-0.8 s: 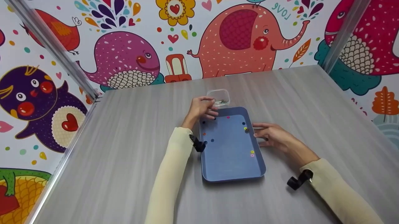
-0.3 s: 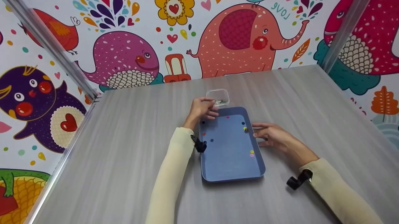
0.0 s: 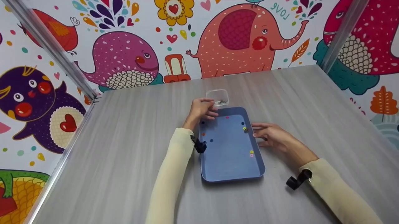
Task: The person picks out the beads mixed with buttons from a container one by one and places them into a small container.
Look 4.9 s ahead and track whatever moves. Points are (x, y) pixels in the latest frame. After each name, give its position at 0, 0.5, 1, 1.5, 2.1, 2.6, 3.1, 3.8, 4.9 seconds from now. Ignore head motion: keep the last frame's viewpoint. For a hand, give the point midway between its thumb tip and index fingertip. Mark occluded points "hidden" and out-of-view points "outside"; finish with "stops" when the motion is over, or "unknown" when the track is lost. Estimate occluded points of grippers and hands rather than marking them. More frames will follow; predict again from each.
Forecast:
left hand: (214, 104) (217, 105) (223, 106) (230, 112) (238, 120) (242, 127) (245, 131) stops

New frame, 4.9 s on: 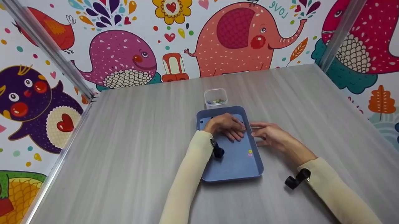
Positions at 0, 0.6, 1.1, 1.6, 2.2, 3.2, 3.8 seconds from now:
left hand: (245, 131) (239, 124) (235, 116) (226, 108) (220, 102) stops

